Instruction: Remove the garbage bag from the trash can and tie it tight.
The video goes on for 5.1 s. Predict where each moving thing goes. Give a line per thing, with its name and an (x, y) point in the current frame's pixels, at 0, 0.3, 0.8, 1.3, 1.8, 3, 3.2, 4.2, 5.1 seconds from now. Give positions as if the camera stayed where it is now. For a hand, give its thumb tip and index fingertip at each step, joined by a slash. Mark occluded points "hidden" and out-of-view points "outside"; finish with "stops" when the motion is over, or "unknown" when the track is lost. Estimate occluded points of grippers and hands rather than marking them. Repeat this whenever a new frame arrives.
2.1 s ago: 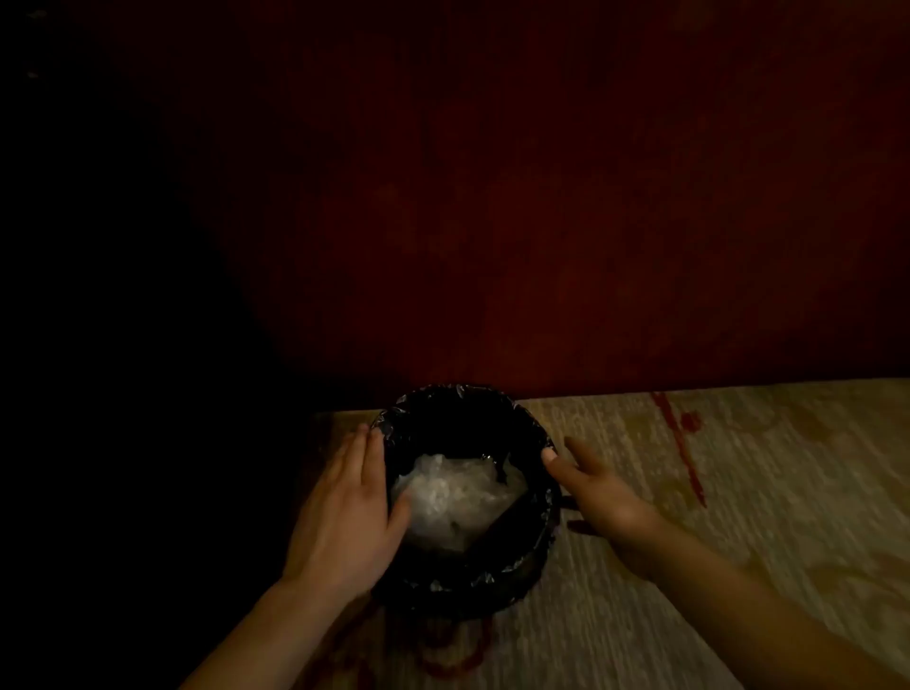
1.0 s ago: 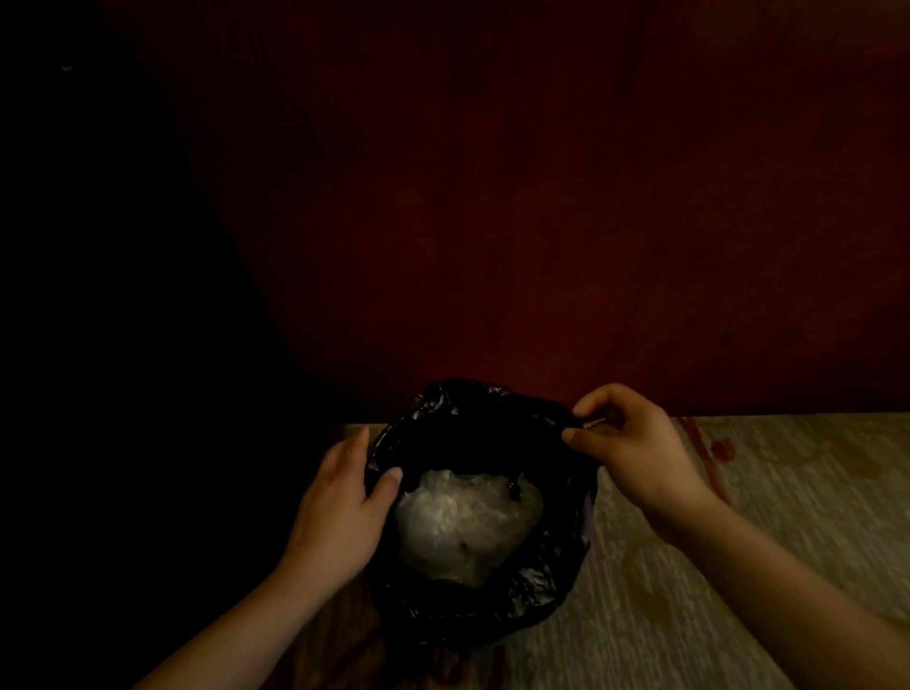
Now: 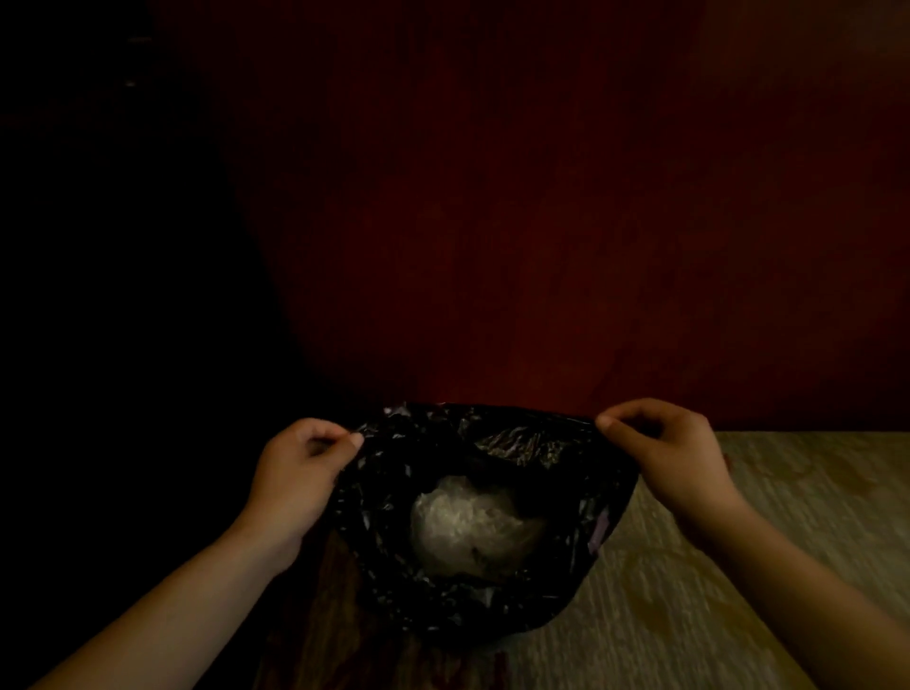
black garbage bag with purple drawstring: (481, 512) (476, 497) (477, 478) (475, 477) (470, 478) (485, 470) (486, 484) (495, 454) (516, 419)
left hand: (357, 432)/(355, 440) (338, 413)/(333, 392) (293, 398)/(305, 377) (293, 409)/(296, 383) (268, 368)/(270, 353) (297, 324)/(310, 338) (336, 328)/(345, 335) (407, 216)/(406, 227) (448, 152)/(445, 155)
right hand: (600, 415)/(597, 420) (627, 401)/(624, 405) (663, 422)/(656, 403) (628, 448)/(640, 411) (655, 417)/(653, 406) (653, 362)/(654, 371) (620, 358)/(623, 364) (563, 244)/(548, 240) (566, 168)/(566, 149)

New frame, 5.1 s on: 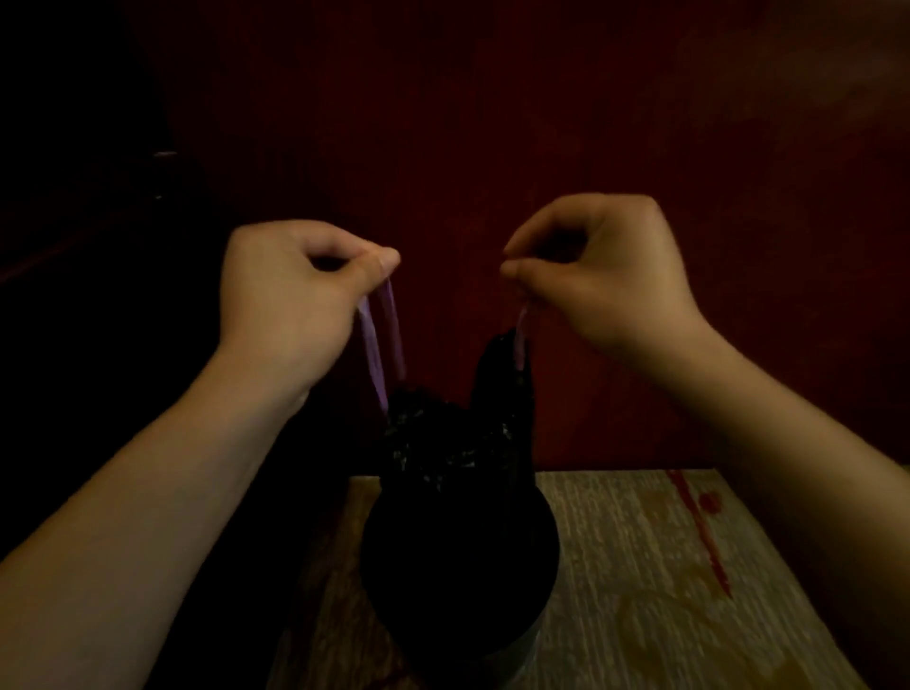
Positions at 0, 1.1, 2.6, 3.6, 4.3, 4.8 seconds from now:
black garbage bag with purple drawstring: (461, 477) (438, 500) (434, 514) (456, 544) (452, 498) outside
left hand: (411, 260)/(406, 266) (457, 425)/(476, 395) (430, 394)/(425, 395) (425, 542)/(399, 468) (419, 438)/(423, 408) outside
right hand: (505, 266)/(503, 254) (449, 340)/(426, 326) (441, 373)/(441, 373) (503, 479)/(499, 467) (489, 412)/(475, 409) outside

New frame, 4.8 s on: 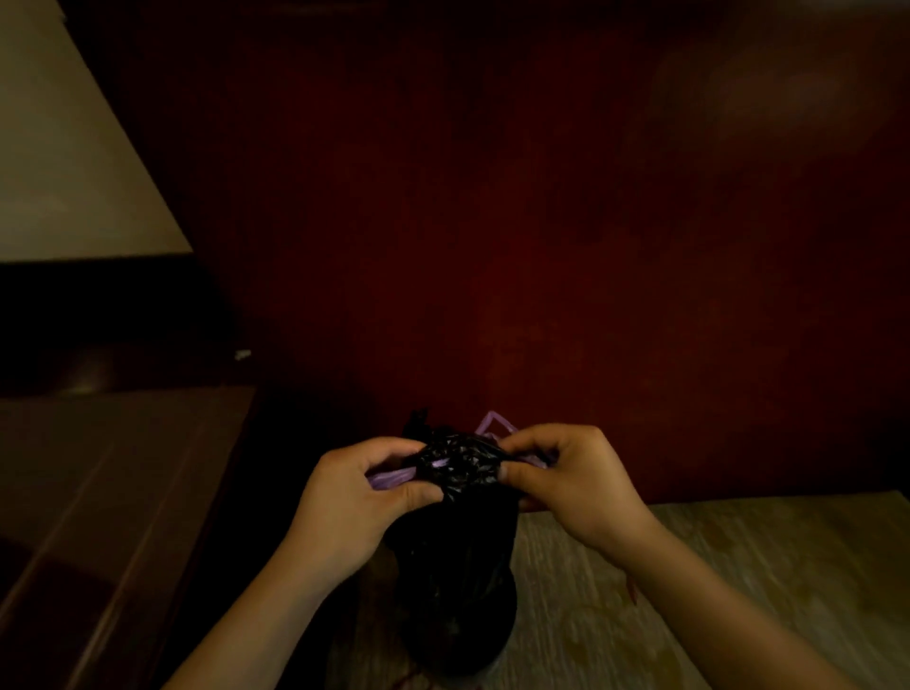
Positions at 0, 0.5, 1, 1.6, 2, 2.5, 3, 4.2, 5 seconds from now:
black garbage bag with purple drawstring: (455, 541) outside hidden hidden hidden hidden hidden hidden hidden
left hand: (435, 496)/(426, 450) outside/(807, 81) unknown
right hand: (496, 464)/(492, 454) outside unknown

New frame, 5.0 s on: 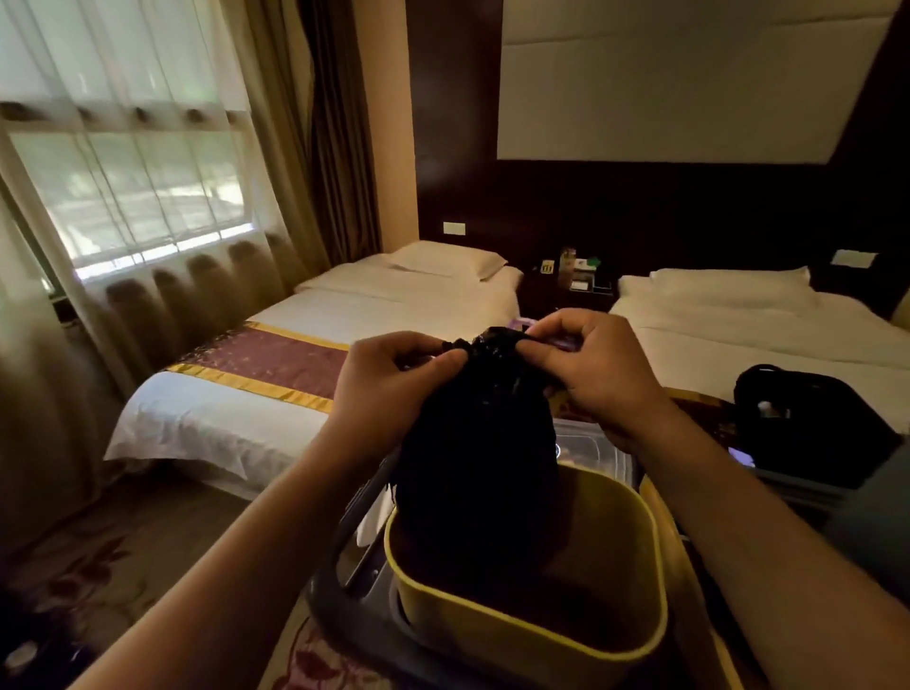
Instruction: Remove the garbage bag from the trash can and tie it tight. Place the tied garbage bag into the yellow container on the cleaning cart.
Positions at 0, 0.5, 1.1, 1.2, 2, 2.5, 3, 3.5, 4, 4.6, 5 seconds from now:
black garbage bag with purple drawstring: (476, 462) (526, 540) (515, 579) (514, 582) (474, 572) (474, 572) (474, 572) hidden hidden hidden hidden
left hand: (462, 351)/(459, 351) (522, 514)/(516, 523) (491, 540)/(481, 528) (487, 542)/(481, 526) (434, 504)/(418, 441) (287, 542)/(259, 482) outside outside outside outside outside
right hand: (519, 345)/(522, 341) (557, 493)/(560, 490) (524, 552)/(517, 513) (529, 566)/(519, 519) (466, 497)/(472, 441) (321, 519)/(329, 458) (44, 594)/(82, 526) outside outside outside (9, 554)/(21, 552)

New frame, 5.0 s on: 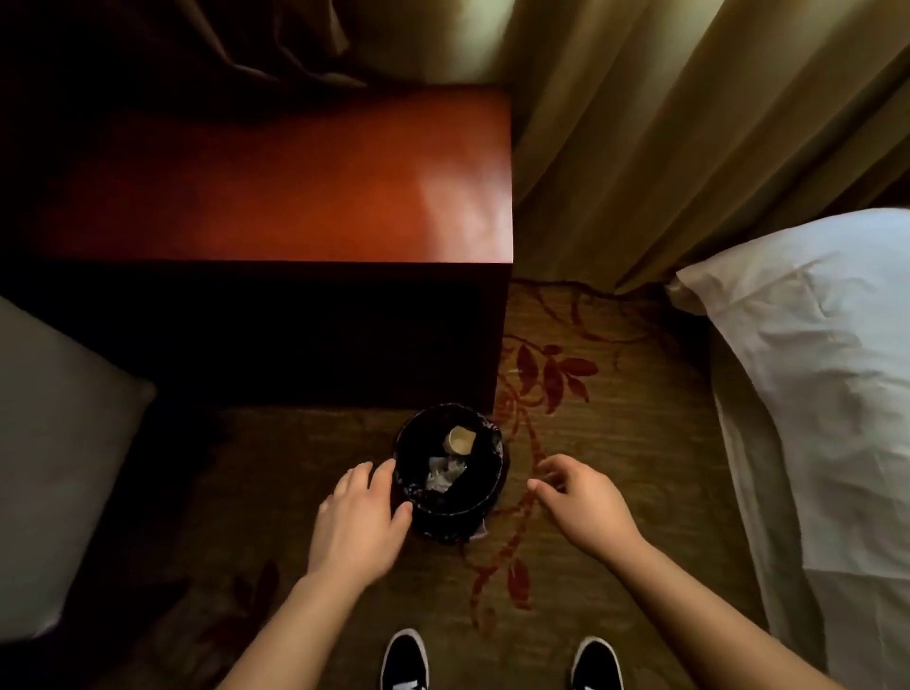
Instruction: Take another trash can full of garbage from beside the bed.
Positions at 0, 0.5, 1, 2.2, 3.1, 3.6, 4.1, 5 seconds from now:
black drawstring garbage bag with paper cup: (451, 469) (451, 469) (456, 466) (451, 468) (453, 460) (455, 464) (444, 459) (438, 456)
left hand: (406, 495)/(386, 451) (402, 457)/(381, 435) (394, 455)/(390, 441) (387, 441)/(381, 432) (387, 436)/(388, 434) (385, 429)/(386, 426) (385, 430)/(386, 429) (373, 440)/(374, 438)
right hand: (526, 477)/(537, 464) (500, 440)/(507, 431) (497, 432)/(499, 424) (504, 434)/(504, 417) (520, 440)/(519, 442) (517, 486)/(507, 468) (495, 463)/(499, 433) (492, 428)/(483, 421)

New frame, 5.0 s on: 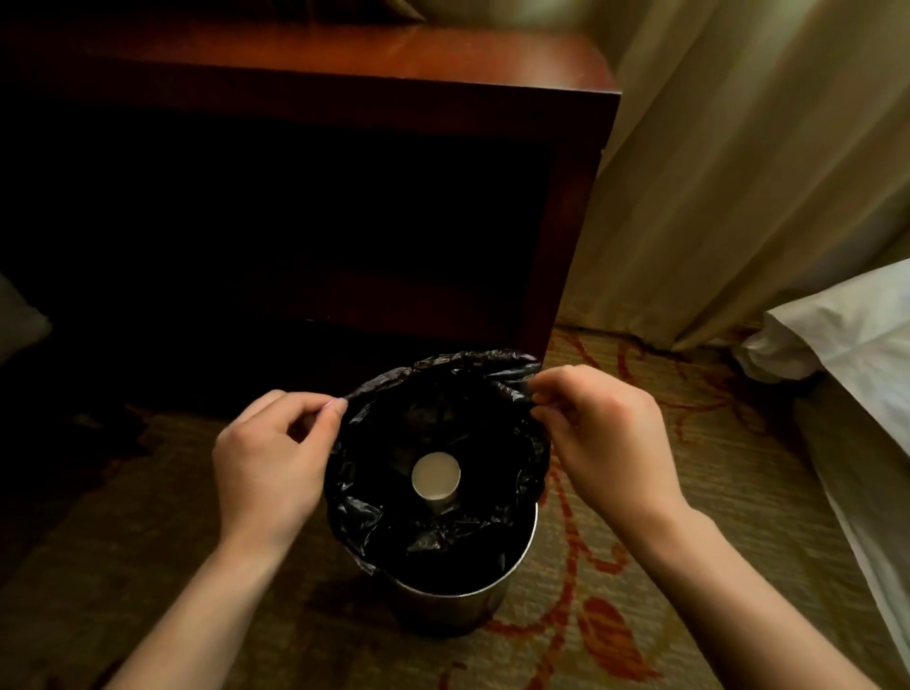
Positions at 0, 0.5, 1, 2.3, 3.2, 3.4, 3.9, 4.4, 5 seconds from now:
black drawstring garbage bag with paper cup: (438, 469) (446, 451) (442, 447) (446, 470) (439, 477) (441, 480) (436, 472) (438, 478) (433, 485)
left hand: (333, 402)/(335, 402) (368, 358)/(363, 376) (372, 313)/(359, 332) (433, 334)/(429, 333) (447, 358)/(470, 371) (484, 372)/(484, 374) (446, 336)/(442, 379) (439, 335)/(459, 362) (437, 351)/(444, 375)
right hand: (546, 412)/(533, 390) (562, 355)/(548, 335) (544, 308)/(536, 293) (441, 352)/(432, 319) (444, 341)/(441, 317) (439, 342)/(442, 321) (459, 349)/(447, 332) (460, 348)/(457, 350) (447, 375)/(445, 374)

